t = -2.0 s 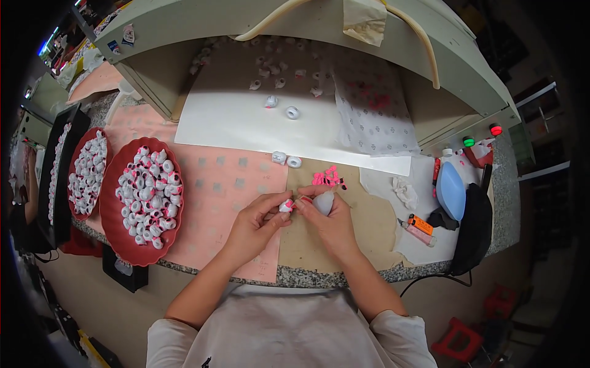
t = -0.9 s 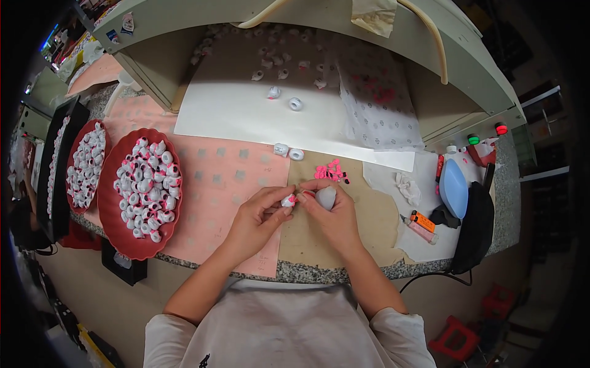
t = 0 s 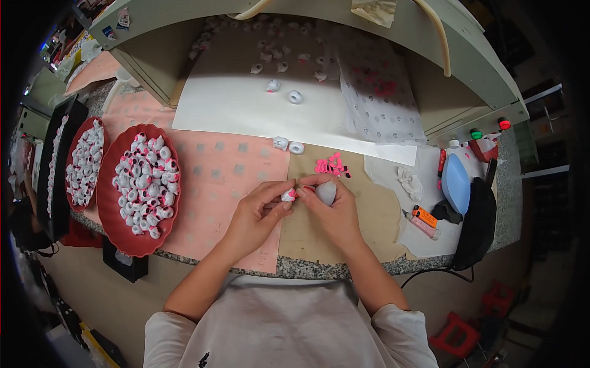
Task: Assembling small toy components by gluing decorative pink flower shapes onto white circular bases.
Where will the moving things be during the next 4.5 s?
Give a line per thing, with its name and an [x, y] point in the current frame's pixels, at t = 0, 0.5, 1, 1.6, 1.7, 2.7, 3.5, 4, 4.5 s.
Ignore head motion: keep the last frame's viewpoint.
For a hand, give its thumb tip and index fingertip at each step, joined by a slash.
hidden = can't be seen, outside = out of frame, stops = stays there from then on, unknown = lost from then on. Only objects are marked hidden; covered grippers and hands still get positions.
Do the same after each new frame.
translucent glue bottle: [325, 192] [325, 194] [325, 194] [324, 195] [324, 196] [346, 191] [340, 193] [330, 198] [320, 200]
small red triangular scraper: hidden hidden hidden hidden hidden [314, 183] [307, 188] [297, 196] hidden
left hand: [288, 205]/[294, 181] [288, 205]/[294, 182] [288, 205]/[295, 182] [288, 205]/[293, 183] [288, 206]/[293, 184] [285, 202]/[291, 182] [273, 202]/[286, 184] [283, 206]/[286, 182] [283, 208]/[286, 183]
right hand: [301, 193]/[304, 183] [301, 193]/[304, 184] [302, 193]/[305, 185] [301, 194]/[304, 187] [301, 194]/[304, 187] [323, 183]/[325, 175] [316, 187]/[317, 178] [304, 196]/[307, 186] [296, 198]/[300, 190]

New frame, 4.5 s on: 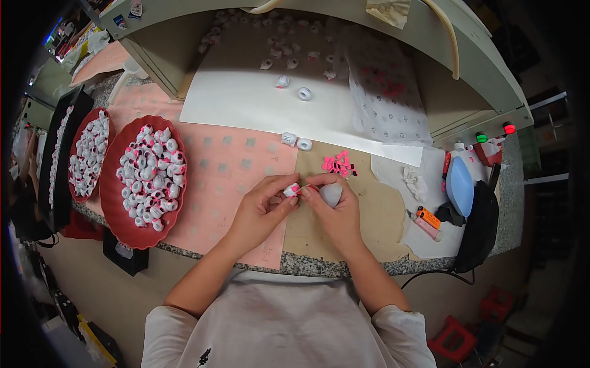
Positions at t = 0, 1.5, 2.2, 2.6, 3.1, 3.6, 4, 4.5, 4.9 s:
white and pink toy head: [291, 190] [290, 192] [290, 193] [290, 193] [291, 193] [293, 193] [289, 192] [275, 193] [199, 187]
translucent glue bottle: [331, 193] [327, 197] [328, 196] [327, 198] [329, 197] [331, 197] [351, 195] [376, 201] [443, 231]
small red triangular scraper: hidden hidden hidden hidden hidden hidden [319, 188] [349, 190] [387, 195]
left hand: [294, 200]/[298, 176] [292, 200]/[296, 178] [292, 203]/[296, 181] [293, 203]/[296, 181] [294, 202]/[297, 180] [295, 203]/[298, 181] [289, 203]/[294, 180] [276, 192]/[285, 181] [205, 199]/[207, 170]
right hand: [307, 191]/[311, 183] [302, 195]/[306, 188] [303, 194]/[308, 189] [302, 194]/[307, 189] [304, 193]/[308, 188] [304, 195]/[309, 190] [325, 189]/[328, 182] [355, 193]/[361, 187] [431, 216]/[434, 210]

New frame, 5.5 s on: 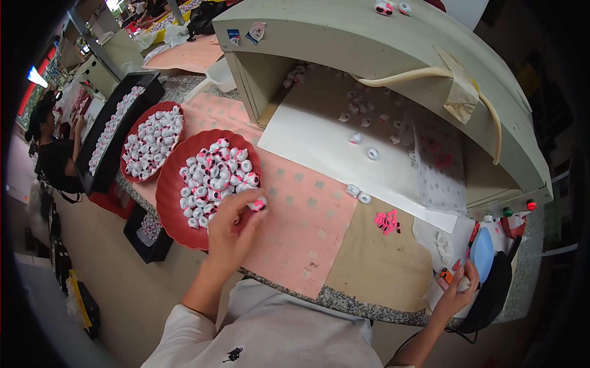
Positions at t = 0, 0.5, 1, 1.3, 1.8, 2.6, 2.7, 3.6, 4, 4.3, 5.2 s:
white and pink toy head: [257, 203] [283, 242] [322, 295] hidden hidden hidden hidden hidden hidden hidden hidden
white and pink toy head: [355, 138] [355, 138] [355, 138] [358, 141] [350, 201] [349, 219] stops
translucent glue bottle: [464, 284] [398, 277] [411, 265] [420, 254] [420, 235] [411, 237] stops
left hand: [262, 216]/[261, 196] outside [340, 300]/[351, 289] [373, 148]/[379, 129] [380, 199]/[381, 184] [376, 219]/[377, 205] [377, 220]/[378, 206] [375, 222]/[377, 207] stops
right hand: [462, 269]/[467, 263] [393, 262]/[398, 255] [400, 254]/[407, 243] [409, 249]/[421, 243] [418, 237]/[421, 230] [406, 235]/[413, 231] stops

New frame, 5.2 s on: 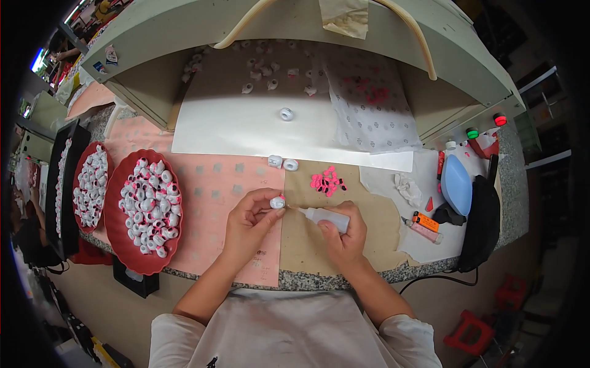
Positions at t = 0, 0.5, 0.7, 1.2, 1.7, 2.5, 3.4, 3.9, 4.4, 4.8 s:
white and pink toy head: [277, 202] [278, 202] [278, 202] [280, 201] [281, 200] [268, 203] [259, 205] [266, 211] [276, 210] [290, 209]
translucent glue bottle: [328, 219] [326, 220] [329, 219] [332, 219] [336, 218] [321, 221] [350, 201] [303, 213] [312, 210] [318, 212]
small pink and black decorative piece: [343, 188] [343, 188] [343, 188] [343, 188] [343, 188] [343, 188] [340, 187] [288, 211] [292, 211] [293, 212]
left hand: [280, 211]/[278, 194] [281, 212]/[280, 195] [280, 211]/[278, 193] [279, 212]/[276, 194] [281, 211]/[277, 196] [269, 214]/[265, 199] [254, 215]/[254, 195] [263, 221]/[265, 200] [272, 219]/[275, 201] [282, 215]/[286, 200]
right hand: [323, 220]/[329, 212] [319, 221]/[327, 213] [322, 221]/[329, 213] [327, 220]/[333, 212] [330, 218]/[337, 213] [316, 221]/[323, 216] [326, 198]/[331, 195] [279, 219]/[281, 215] [287, 217]/[293, 211] [293, 219]/[296, 206]

